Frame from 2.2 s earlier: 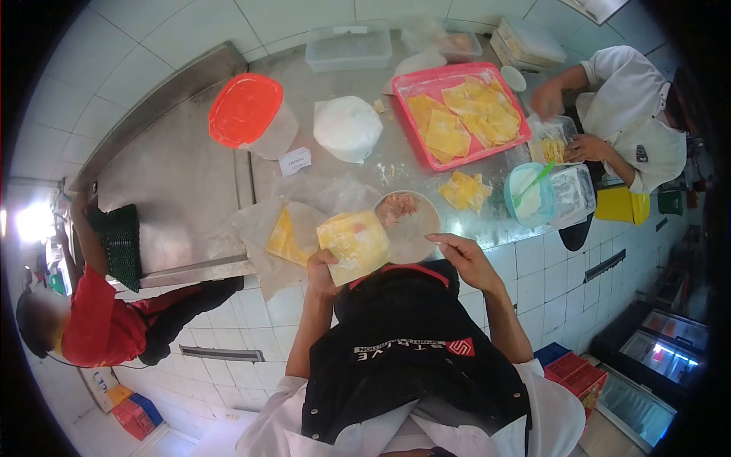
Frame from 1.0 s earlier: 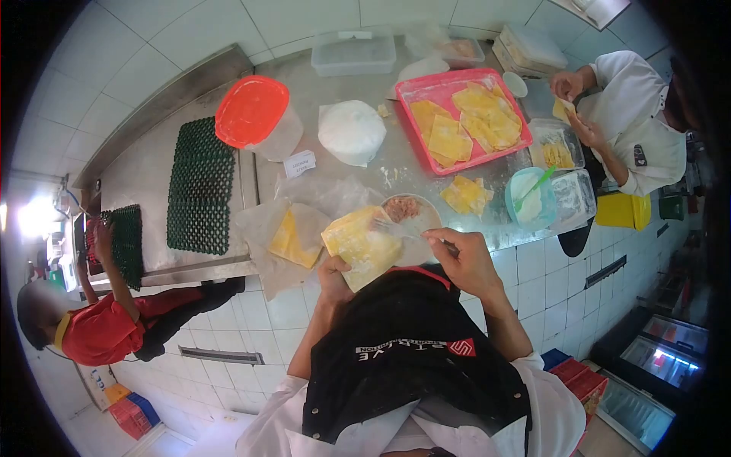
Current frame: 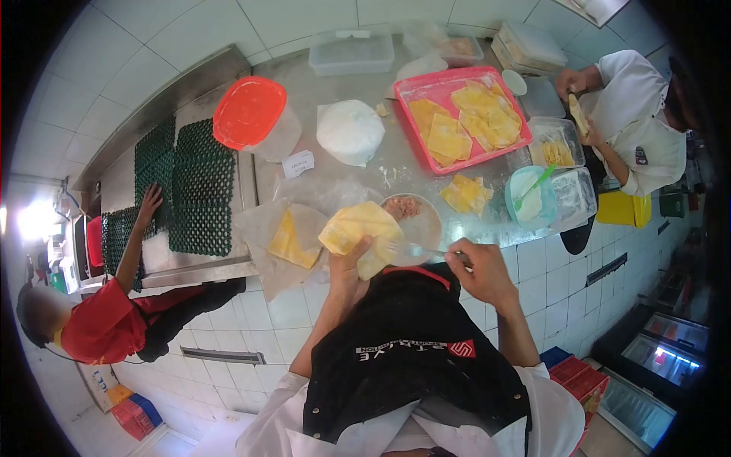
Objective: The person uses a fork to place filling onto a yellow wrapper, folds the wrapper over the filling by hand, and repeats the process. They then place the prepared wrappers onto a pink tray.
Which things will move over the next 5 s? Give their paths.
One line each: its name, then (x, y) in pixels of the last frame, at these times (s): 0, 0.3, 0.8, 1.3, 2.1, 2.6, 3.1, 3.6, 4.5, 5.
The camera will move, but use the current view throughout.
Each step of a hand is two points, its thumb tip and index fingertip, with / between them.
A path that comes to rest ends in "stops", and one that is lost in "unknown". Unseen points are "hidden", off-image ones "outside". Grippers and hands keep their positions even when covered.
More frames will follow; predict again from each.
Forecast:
metal fork: (425, 251) (409, 222) (464, 117) (425, 217) (416, 242) (402, 238) (429, 217) (427, 219) (434, 224) (428, 217)
stack of yellow wrappers: (362, 240) (368, 239) (357, 235) (338, 237) (350, 237) (365, 252) (345, 242) stops
yellow wrapper with filling: (359, 227) (366, 227) (438, 156) (449, 137) stops
yellow wrapper with filling: hidden hidden hidden hidden hidden (365, 249) (345, 239) stops
left hand: (372, 240)/(356, 217) (385, 241)/(369, 216) (348, 248)/(353, 220) (330, 249)/(335, 222) (334, 251)/(345, 221) (333, 265)/(360, 232) (319, 260)/(336, 224) (324, 258)/(343, 223) stops
right hand: (448, 258)/(454, 255) (400, 242)/(414, 227) (456, 148)/(470, 148) (446, 238)/(439, 223) (438, 256)/(430, 244) (428, 254)/(416, 242) (452, 239)/(447, 226) (445, 244)/(438, 230) (453, 235)/(449, 232) (445, 208)/(447, 205)

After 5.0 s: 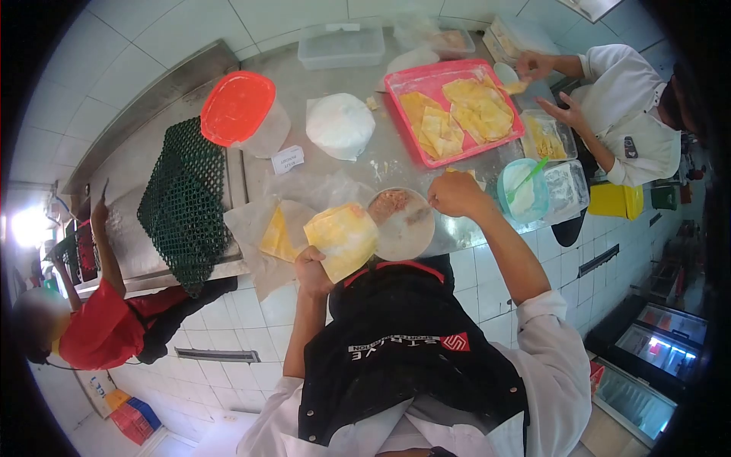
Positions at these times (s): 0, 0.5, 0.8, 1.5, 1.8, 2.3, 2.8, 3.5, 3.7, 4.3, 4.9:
metal fork: (420, 211) (414, 220) (419, 200) (409, 228) (420, 229) (407, 227) (407, 226) (452, 218) (454, 198) (460, 130) (413, 219)
stack of yellow wrappers: (342, 240) (340, 240) (343, 243) (356, 237) (349, 237) (355, 245) (358, 235) (360, 229) (367, 231) (337, 230) (329, 228)
yellow wrapper with filling: (342, 238) (342, 238) (345, 240) (357, 232) (350, 230) (355, 235) (354, 218) (355, 215) (364, 217) (443, 133) (443, 133)
left hand: (319, 256)/(338, 222) (316, 253)/(333, 220) (315, 255)/(337, 222) (320, 249)/(346, 214) (317, 251)/(342, 211) (324, 260)/(349, 217) (356, 236)/(352, 209) (371, 225)/(357, 202) (381, 230)/(368, 207) (340, 235)/(331, 215) (329, 235)/(324, 213)
right hand: (438, 202)/(439, 199) (417, 226)/(416, 223) (447, 210)/(442, 205) (436, 238)/(428, 227) (444, 236)/(438, 231) (438, 233)/(434, 227) (431, 238)/(421, 225) (451, 237)/(455, 231) (401, 221)/(410, 209) (459, 150)/(464, 152) (436, 243)/(427, 229)

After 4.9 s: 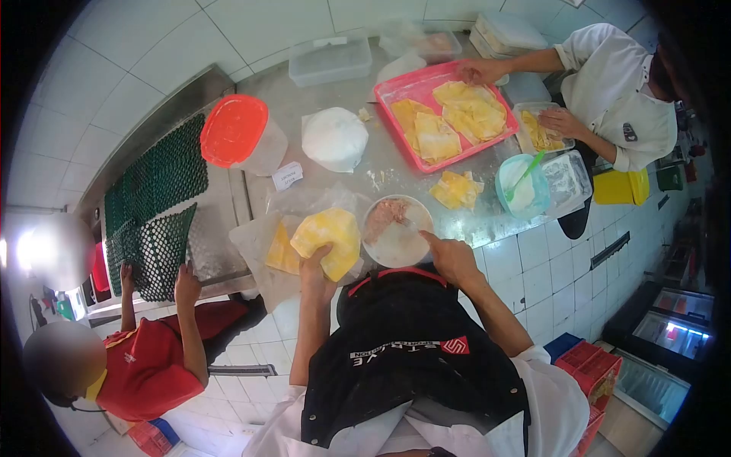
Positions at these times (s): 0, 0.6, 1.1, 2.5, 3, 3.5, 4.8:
metal fork: (411, 225) (411, 231) (409, 237) (422, 233) (430, 226) (429, 228) (417, 227)
stack of yellow wrappers: (328, 240) (335, 243) (339, 245) (360, 254) (368, 258) (350, 257) (359, 258)
left hand: (328, 246)/(322, 226) (332, 249)/(334, 231) (331, 252)/(338, 233) (336, 270)/(357, 239) (344, 272)/(363, 243) (323, 273)/(344, 242) (332, 273)/(353, 240)
right hand: (435, 247)/(426, 233) (436, 245)/(428, 237) (434, 245)/(425, 240) (445, 239)/(438, 234) (448, 233)/(444, 227) (446, 228)/(442, 230) (443, 235)/(443, 236)

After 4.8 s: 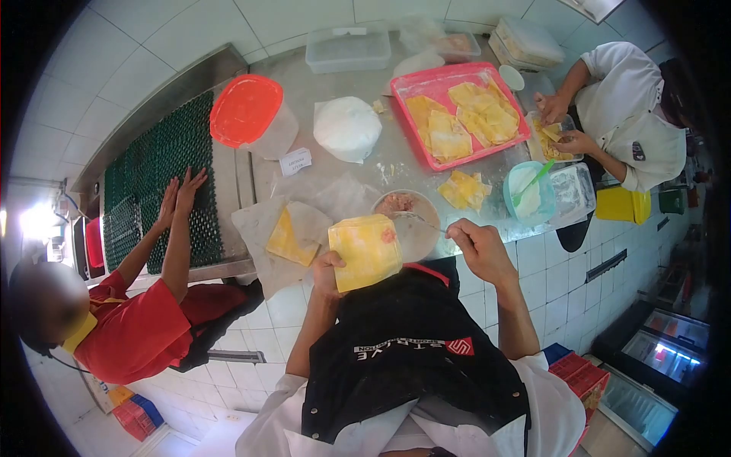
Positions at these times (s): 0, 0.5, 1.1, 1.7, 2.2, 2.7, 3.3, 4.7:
metal fork: (427, 223) (422, 238) (431, 236) (418, 240) (436, 225) (429, 213) (428, 242) (422, 224)
stack of yellow wrappers: (364, 250) (368, 254) (365, 244) (367, 256) (358, 232) (343, 235) (345, 241) (354, 239)
yellow wrapper with filling: hidden hidden hidden hidden (357, 233) (342, 236) (345, 241) (355, 237)
left hand: (337, 263)/(360, 232) (337, 258)/(366, 235) (342, 245)/(365, 226) (340, 247)/(369, 236) (334, 225)/(359, 216) (316, 235)/(337, 216) (319, 241)/(340, 222) (323, 252)/(347, 222)
right hand: (453, 234)/(452, 235) (447, 242)/(447, 241) (451, 235)/(451, 242) (439, 239)/(435, 237) (457, 225)/(456, 225) (447, 223)/(448, 221) (444, 245)/(446, 246) (451, 237)/(442, 224)

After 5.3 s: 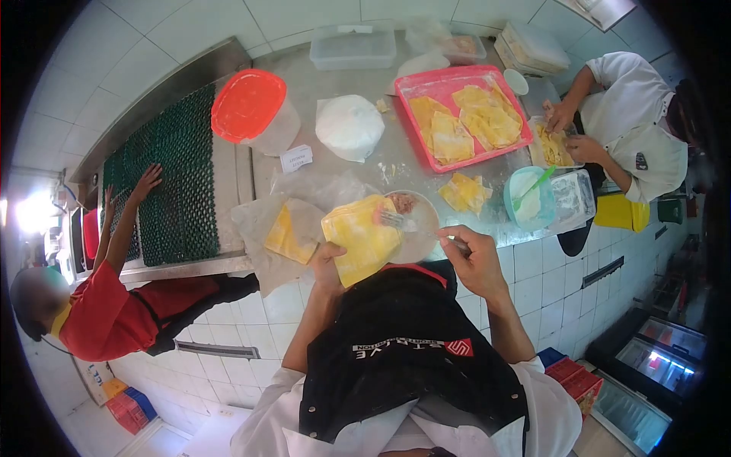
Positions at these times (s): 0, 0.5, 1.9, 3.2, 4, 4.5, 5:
metal fork: (416, 227) (410, 237) (455, 171) (409, 233) (415, 235) stops
stack of yellow wrappers: (361, 239) (367, 237) (347, 231) (344, 230) (367, 248) stops
yellow wrapper with filling: (361, 235) (364, 219) (447, 136) stops
yellow wrapper with filling: hidden hidden (348, 228) (344, 227) (367, 244) stops
left hand: (339, 249)/(359, 217) (361, 234)/(365, 211) (341, 241)/(344, 212) (324, 247)/(335, 214) (337, 256)/(362, 229) stops
right hand: (445, 242)/(440, 233) (435, 252)/(432, 242) (458, 176)/(466, 179) (428, 255)/(421, 242) (438, 248)/(427, 235) (442, 245)/(436, 242) (448, 236)/(443, 234)

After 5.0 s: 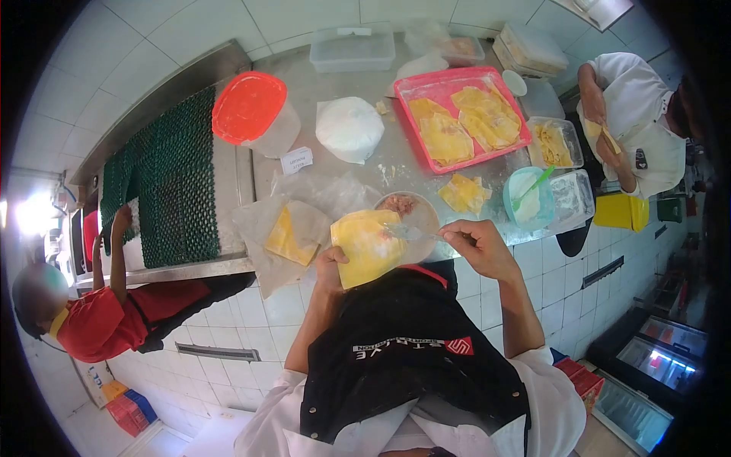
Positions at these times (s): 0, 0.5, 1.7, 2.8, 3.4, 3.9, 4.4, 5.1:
metal fork: (420, 233) (417, 234) (424, 231) (414, 239) (411, 242) (416, 242) (445, 226) (413, 205)
yellow wrapper with filling: (367, 243) (368, 244) (370, 240) (368, 222) (364, 221) (364, 221) (360, 221) (372, 226)
left hand: (339, 258)/(367, 229) (341, 258)/(367, 229) (340, 255)/(370, 226) (372, 237)/(370, 213) (379, 234)/(366, 210) (379, 238)/(364, 209) (377, 231)/(359, 208) (346, 223)/(367, 214)
right hand: (448, 236)/(443, 234) (445, 237)/(441, 234) (451, 237)/(447, 232) (432, 253)/(432, 243) (439, 265)/(434, 250) (446, 256)/(444, 248) (451, 244)/(463, 250) (402, 217)/(413, 207)

